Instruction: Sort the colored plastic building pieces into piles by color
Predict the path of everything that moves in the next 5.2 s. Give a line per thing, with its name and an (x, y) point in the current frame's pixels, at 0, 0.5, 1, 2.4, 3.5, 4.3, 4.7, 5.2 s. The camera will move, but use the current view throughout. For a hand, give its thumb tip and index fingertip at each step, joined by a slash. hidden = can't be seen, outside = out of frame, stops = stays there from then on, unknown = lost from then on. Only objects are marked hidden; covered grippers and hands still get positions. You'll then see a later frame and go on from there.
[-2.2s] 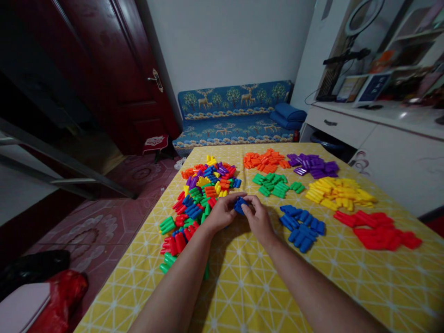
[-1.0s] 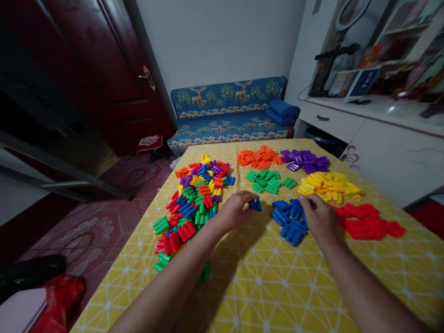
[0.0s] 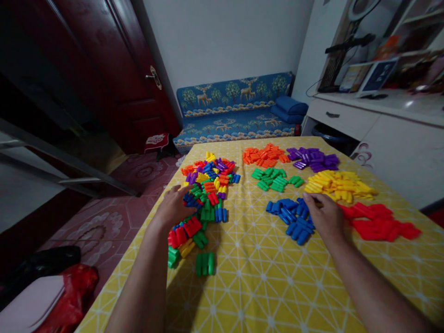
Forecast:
small bunch of blue building pieces: (189, 200) (191, 189) (253, 203) (267, 210) (277, 203) stops
green plastic building piece: hidden hidden hidden hidden (209, 214) (247, 209) (246, 207) (241, 206)
left hand: (191, 207)/(192, 187) (199, 193)/(193, 180) (262, 211)/(258, 198) (264, 212)/(257, 206) (206, 223)/(213, 206) (251, 206)/(252, 219) (245, 203)/(247, 214) (244, 202)/(245, 213)
right hand: (305, 194)/(304, 198) (307, 194)/(305, 197) (261, 211)/(260, 194) (277, 210)/(274, 197) (252, 226)/(247, 225) (255, 218)/(250, 204) (259, 214)/(253, 212) (263, 211)/(258, 204)

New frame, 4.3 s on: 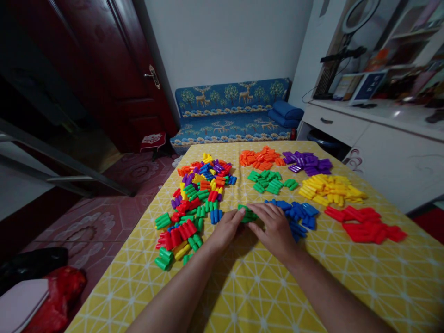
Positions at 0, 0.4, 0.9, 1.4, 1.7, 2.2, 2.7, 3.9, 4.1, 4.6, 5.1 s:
green plastic building piece: (250, 216) (249, 214) (253, 211) (285, 182) (274, 175) stops
green plastic building piece: (243, 211) (242, 209) (237, 208) (246, 212) (242, 210) (241, 210) (249, 182) (249, 186) stops
left hand: (247, 208)/(248, 221) (241, 204)/(243, 216) (240, 204)/(241, 215) (247, 210)/(248, 218) (243, 207)/(244, 217) (245, 216)/(241, 200) (247, 215)/(246, 210) (206, 199)/(209, 199) (200, 213)/(212, 205) (212, 211)/(218, 196) (215, 208)/(219, 197)
right hand: (250, 220)/(246, 206) (254, 216)/(249, 214) (259, 213)/(254, 205) (279, 183)/(279, 179) (275, 178)/(273, 174) (244, 209)/(242, 206) (253, 184)/(251, 184) (231, 216)/(226, 219) (231, 216)/(226, 219) (231, 217)/(226, 219) (220, 233)/(213, 224)

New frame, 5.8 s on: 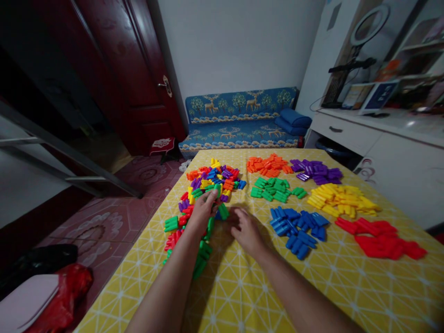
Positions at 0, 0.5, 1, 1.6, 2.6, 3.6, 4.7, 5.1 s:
green plastic building piece: (216, 192) (239, 203) (255, 201) (297, 196) stops
green plastic building piece: (223, 212) (239, 228) (241, 229) (230, 217) (252, 205) (259, 197) (257, 193) (257, 193)
green plastic building piece: hidden hidden hidden hidden hidden hidden (206, 201) (235, 197)
left hand: (218, 190)/(220, 194) (236, 202)/(237, 208) (249, 241)/(249, 223) (232, 219)/(235, 216) (243, 207)/(240, 203) (241, 206)/(248, 201) (207, 205)/(211, 199) (234, 204)/(233, 197)
right hand: (232, 228)/(227, 214) (242, 210)/(242, 199) (256, 202)/(255, 197) (304, 198)/(301, 193) (250, 207)/(247, 199) (258, 200)/(258, 194) (241, 217)/(235, 202) (240, 212)/(241, 198)

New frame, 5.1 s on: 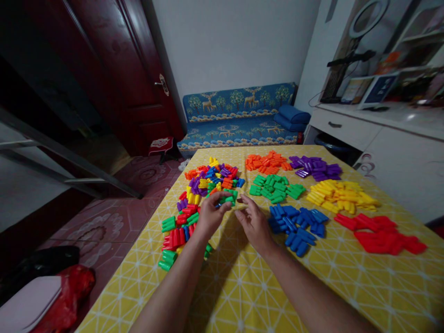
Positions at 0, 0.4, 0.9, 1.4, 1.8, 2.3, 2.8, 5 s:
green plastic building piece: (232, 196) (252, 201) (265, 196) (291, 179) (286, 182) hidden hidden hidden
green plastic building piece: (225, 200) (245, 205) (254, 197) (248, 197) (250, 195) (272, 185) (276, 186) hidden
left hand: (232, 202)/(231, 196) (251, 207)/(246, 202) (253, 198)/(250, 194) (250, 196)/(246, 194) (250, 196)/(243, 192) (252, 197)/(247, 193) (285, 234)/(281, 209) (259, 211)/(261, 210)
right hand: (238, 210)/(239, 197) (247, 205)/(247, 204) (264, 200)/(262, 193) (291, 179)/(290, 176) (258, 190)/(257, 187) (269, 184)/(266, 179) (285, 211)/(287, 204) (313, 217)/(312, 208)

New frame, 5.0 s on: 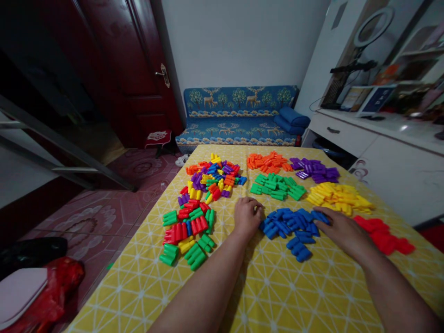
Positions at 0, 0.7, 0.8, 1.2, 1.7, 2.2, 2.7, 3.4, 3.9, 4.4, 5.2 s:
bunch of red building pieces: (187, 209) (187, 209) (187, 209) (187, 209) (216, 203) (231, 199) (243, 205) (242, 209) (242, 207) (242, 208) (246, 202)
red plastic building piece: (199, 225) (199, 225) (199, 225) (199, 225) (199, 225) (199, 225) (199, 225) (199, 225) (215, 224) (222, 205) (227, 204)
green plastic building piece: hidden hidden hidden hidden hidden (230, 204) (239, 213) (240, 225) stops
left hand: (261, 209)/(264, 207) (242, 198)/(244, 191) (241, 200)/(243, 193) (184, 221)/(176, 206) (217, 211)/(216, 195) (230, 207)/(231, 194) (232, 205)/(239, 198) (225, 207)/(231, 210) (215, 232)/(219, 219) (221, 209)/(223, 196) (223, 191)/(232, 183)
right hand: (313, 216)/(312, 208) (246, 203)/(241, 199) (247, 203)/(241, 199) (230, 209)/(232, 202) (233, 207)/(234, 200) (236, 206)/(237, 197) (239, 204)/(239, 198) (239, 209)/(233, 205) (245, 201)/(241, 199) (238, 207)/(236, 202) (247, 202)/(244, 190)

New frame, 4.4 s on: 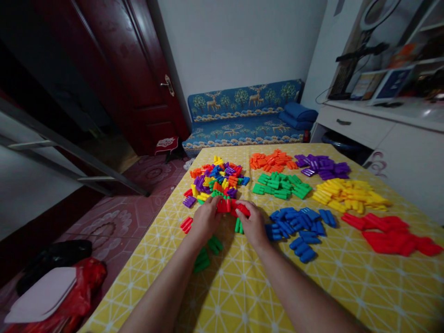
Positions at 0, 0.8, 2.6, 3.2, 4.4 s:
bunch of red building pieces: (242, 209) (245, 202) (394, 223) (382, 221) (376, 221)
left hand: (222, 211)/(224, 198) (223, 192)/(232, 185) (232, 196)/(237, 191) (227, 192)/(238, 190) (220, 190)/(232, 188)
right hand: (239, 208)/(237, 203) (246, 203)/(243, 191) (405, 224)/(395, 214) (373, 221)/(373, 203) (372, 216)/(370, 214)

